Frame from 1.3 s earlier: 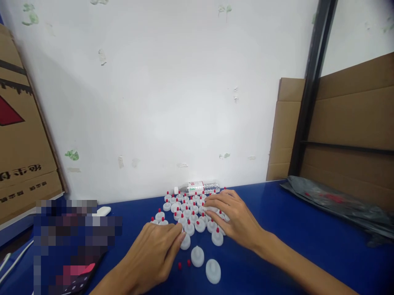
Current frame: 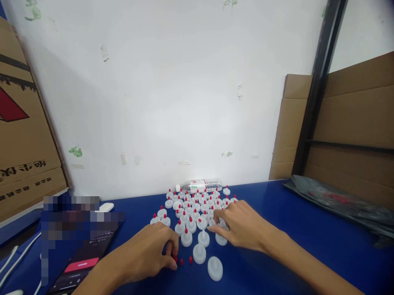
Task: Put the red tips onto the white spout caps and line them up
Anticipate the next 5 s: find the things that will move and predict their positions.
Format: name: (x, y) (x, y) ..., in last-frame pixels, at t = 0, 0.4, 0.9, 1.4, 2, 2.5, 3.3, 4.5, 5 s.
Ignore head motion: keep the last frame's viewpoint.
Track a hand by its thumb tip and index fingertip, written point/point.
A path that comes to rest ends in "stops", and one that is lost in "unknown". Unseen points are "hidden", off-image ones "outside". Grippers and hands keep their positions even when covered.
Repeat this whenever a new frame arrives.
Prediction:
white spout cap: (221, 238) (216, 235) (207, 220) (201, 243) (198, 236) (219, 202) (217, 240) stops
white spout cap with red tip: hidden hidden hidden hidden hidden (226, 227) hidden (228, 227) (223, 210)
small red tip: (176, 260) (181, 260) hidden hidden (187, 258) stops
small red tip: hidden (217, 229) (212, 217) hidden hidden hidden (170, 252) hidden (180, 257)
left hand: (173, 266)/(176, 261) (181, 264)/(181, 264) (189, 250)/(187, 247) (191, 240)/(192, 252) (190, 227)/(188, 250) (180, 230)/(173, 245) (177, 252)/(171, 258) (188, 240)/(179, 258) (188, 233)/(179, 251)
right hand: (211, 228)/(218, 225) (215, 244)/(213, 232) (207, 227)/(202, 215) (199, 257)/(198, 239) (197, 245)/(193, 229) (219, 205)/(215, 198) (213, 228)/(218, 228) (223, 229)/(224, 217) (223, 216)/(217, 205)

